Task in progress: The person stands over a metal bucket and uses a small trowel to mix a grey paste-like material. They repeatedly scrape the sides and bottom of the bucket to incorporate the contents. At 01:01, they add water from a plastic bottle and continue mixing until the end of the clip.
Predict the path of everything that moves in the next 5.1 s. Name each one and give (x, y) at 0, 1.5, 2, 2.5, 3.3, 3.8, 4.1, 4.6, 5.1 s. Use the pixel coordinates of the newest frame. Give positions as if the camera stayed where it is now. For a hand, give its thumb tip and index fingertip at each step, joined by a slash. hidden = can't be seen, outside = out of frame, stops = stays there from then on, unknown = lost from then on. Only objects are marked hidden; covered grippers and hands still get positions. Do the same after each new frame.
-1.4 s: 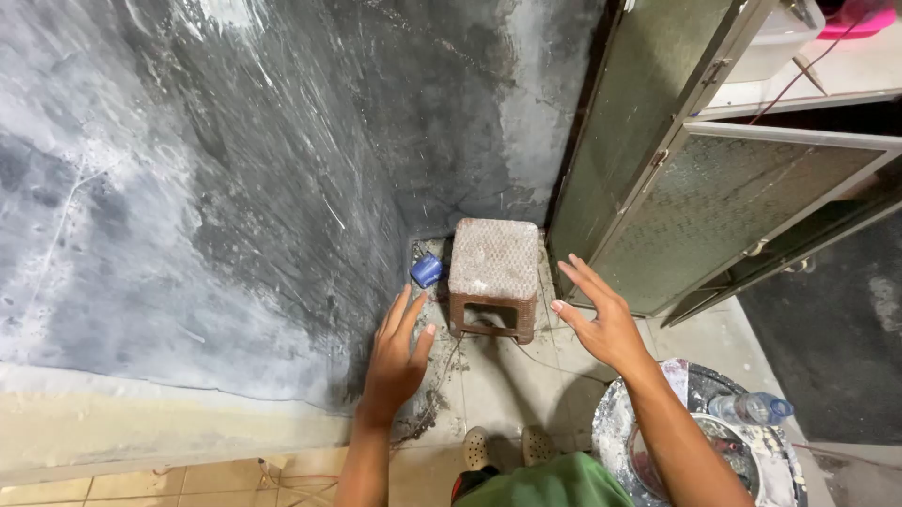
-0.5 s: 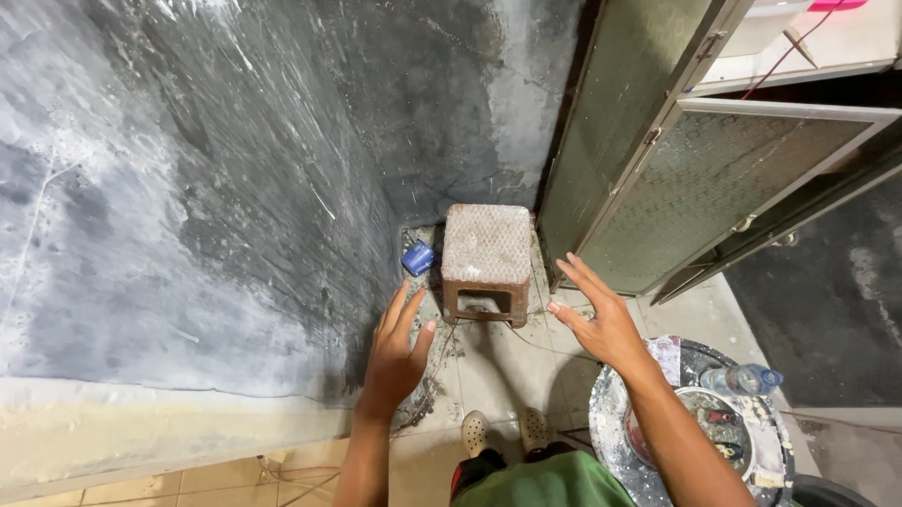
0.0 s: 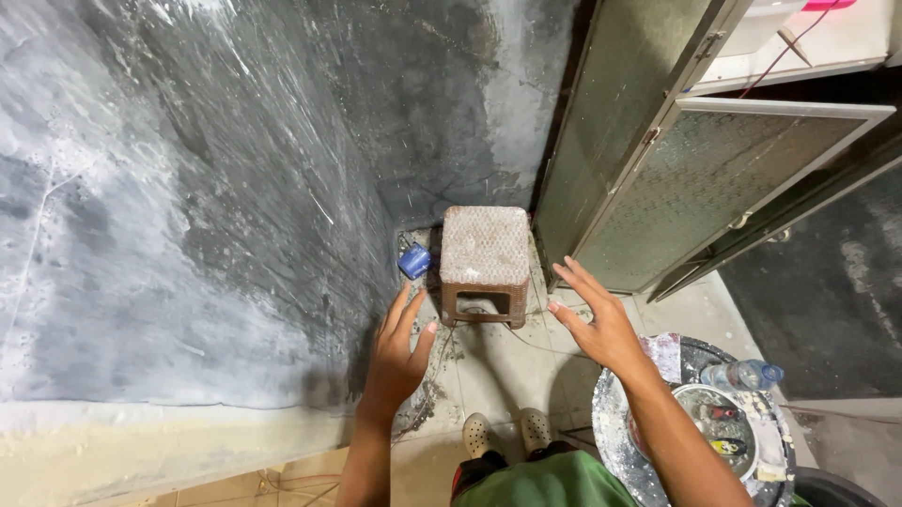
small trowel with yellow and black handle: (723, 446) (723, 446) (723, 446) outside outside (753, 472) (748, 472) (766, 487) (777, 490)
left hand: (430, 325)/(422, 291) (706, 406)/(717, 384) (732, 467)/(739, 456) (699, 493)/(707, 471) (692, 455)/(695, 444) (685, 450)/(687, 439) stops
right hand: (551, 309)/(555, 266) outside outside outside (699, 497)/(710, 497) (706, 460)/(718, 465) (701, 463)/(708, 469) (718, 477)/(711, 481) (722, 480)/(729, 489)

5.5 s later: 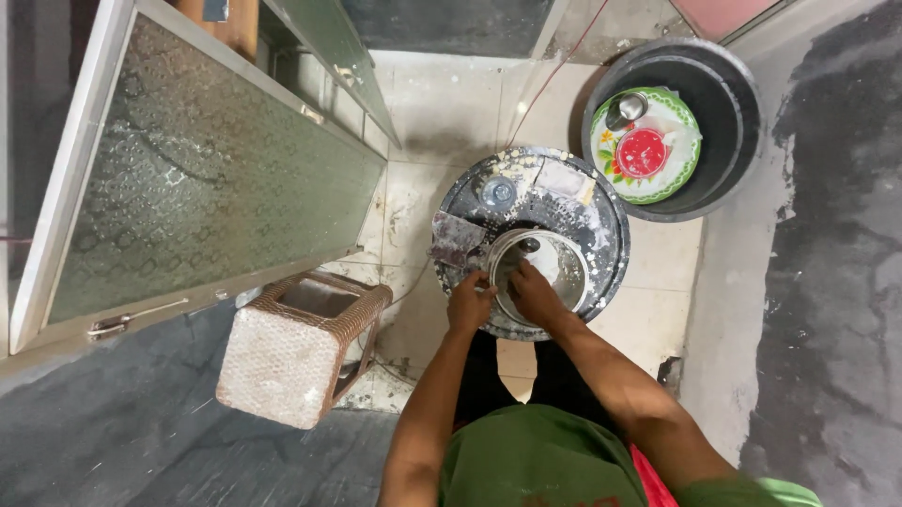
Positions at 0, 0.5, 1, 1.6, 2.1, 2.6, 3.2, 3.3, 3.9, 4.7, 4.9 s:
small trowel with yellow and black handle: (513, 286) (523, 281) (522, 278) (521, 294) (527, 290) (516, 286) (516, 283) (514, 288) (533, 289) (528, 293) (521, 289)
right hand: (508, 288)/(509, 279) (523, 288)/(520, 277) (521, 284)/(516, 270) (532, 303)/(527, 298) (525, 296)/(525, 286) (513, 291)/(514, 281) (513, 290)/(515, 280) (510, 297)/(516, 290) (534, 296)/(533, 290) (533, 303)/(525, 294) (525, 303)/(522, 289)

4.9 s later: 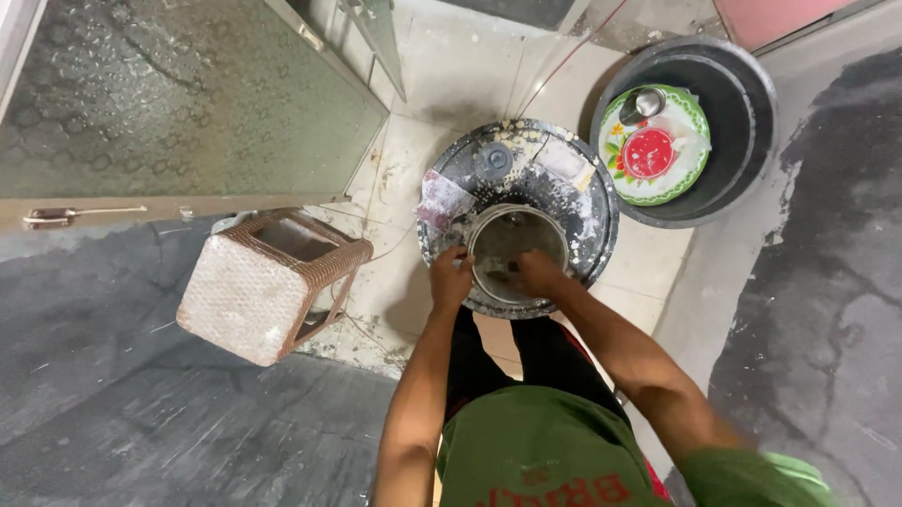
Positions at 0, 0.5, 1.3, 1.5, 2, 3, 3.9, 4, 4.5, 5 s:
small trowel with yellow and black handle: (510, 268) (514, 263) (524, 256) (530, 249) (511, 263) (518, 256) (523, 259) (509, 261) (499, 257) (504, 264)
right hand: (511, 282)/(511, 267) (512, 269)/(512, 256) (520, 259)/(522, 251) (524, 252)/(528, 244) (509, 272)/(505, 261) (515, 265)/(516, 254) (522, 263)/(521, 250) (510, 272)/(500, 257) (517, 264)/(496, 254) (518, 267)/(520, 252)

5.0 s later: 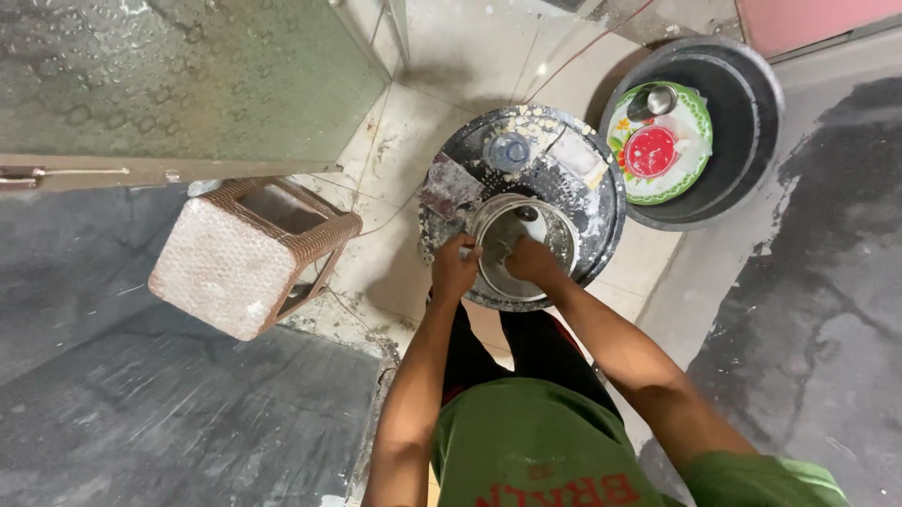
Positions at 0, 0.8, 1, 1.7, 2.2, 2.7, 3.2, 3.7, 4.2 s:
small trowel with yellow and black handle: (505, 256) (502, 258) (510, 260) (517, 259) (514, 258) (526, 253) stops
right hand: (518, 260)/(521, 244) (510, 274)/(507, 263) (524, 277)/(516, 266) (541, 262)/(520, 257) (524, 258)/(514, 257) (539, 265)/(541, 267) (532, 265)/(529, 257) (521, 271)/(527, 263) (531, 267)/(533, 265)

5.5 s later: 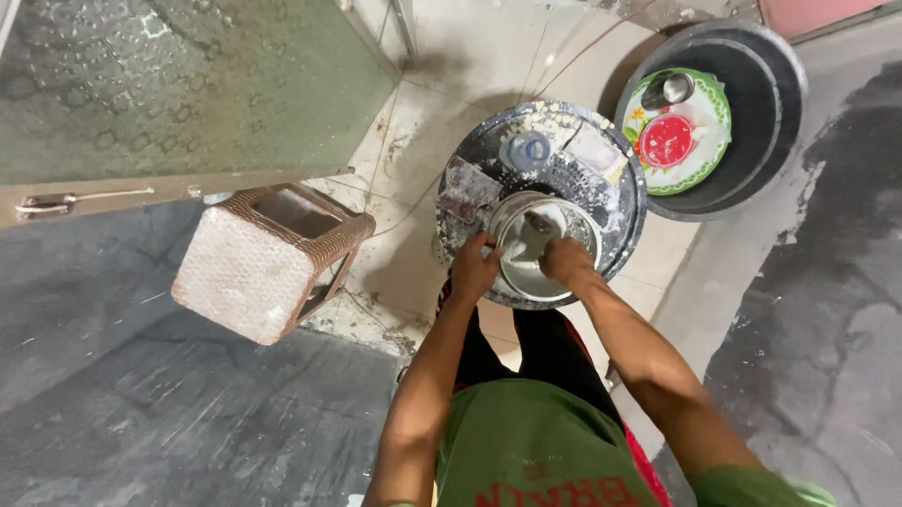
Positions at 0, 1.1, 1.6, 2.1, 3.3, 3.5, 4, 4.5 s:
small trowel with yellow and black handle: (537, 256) hidden hidden hidden (524, 265) (527, 261) (525, 261) (523, 269)
scraper with dark red and black handle: (538, 223) (530, 237) (528, 231) (520, 237) (507, 252) stops
left hand: (501, 250)/(492, 246) (535, 264)/(530, 238) (532, 251)/(518, 232) (514, 249)/(520, 237) (512, 259)/(503, 240) stops
right hand: (543, 258)/(552, 258) (546, 263)/(549, 259) (550, 270)/(543, 259) (526, 275)/(541, 263) (533, 275)/(539, 268) (529, 272)/(536, 268) stops

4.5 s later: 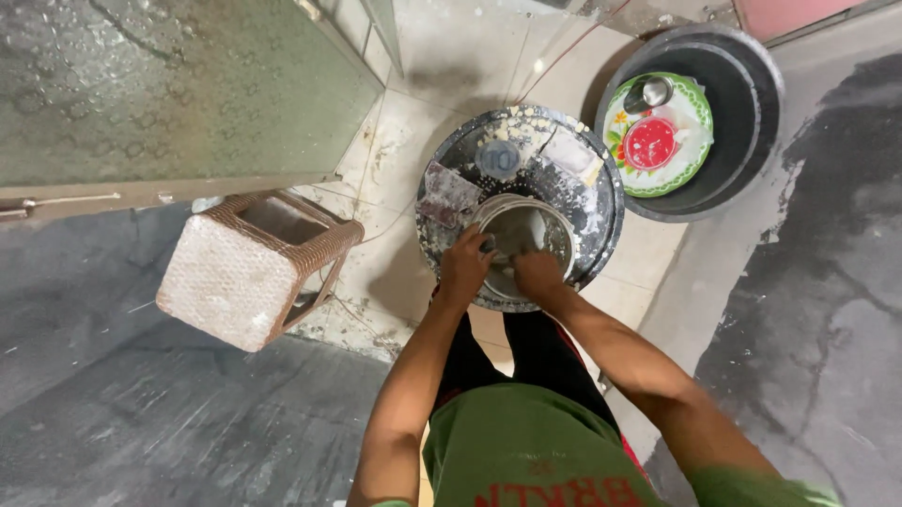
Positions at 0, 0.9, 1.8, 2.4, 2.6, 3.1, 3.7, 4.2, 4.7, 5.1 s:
small trowel with yellow and black handle: (509, 268) (524, 256) (529, 254) (528, 243) (529, 240) (530, 237) (533, 244) (530, 247) (530, 240) (525, 245)
right hand: (519, 270)/(516, 265) (537, 273)/(527, 265) (544, 261)/(533, 252) (537, 260)/(532, 256) (543, 257)/(536, 252) (540, 257)/(534, 250) (533, 252)/(534, 250) (535, 248)/(541, 244) (538, 254)/(539, 247) (530, 260)/(532, 253)

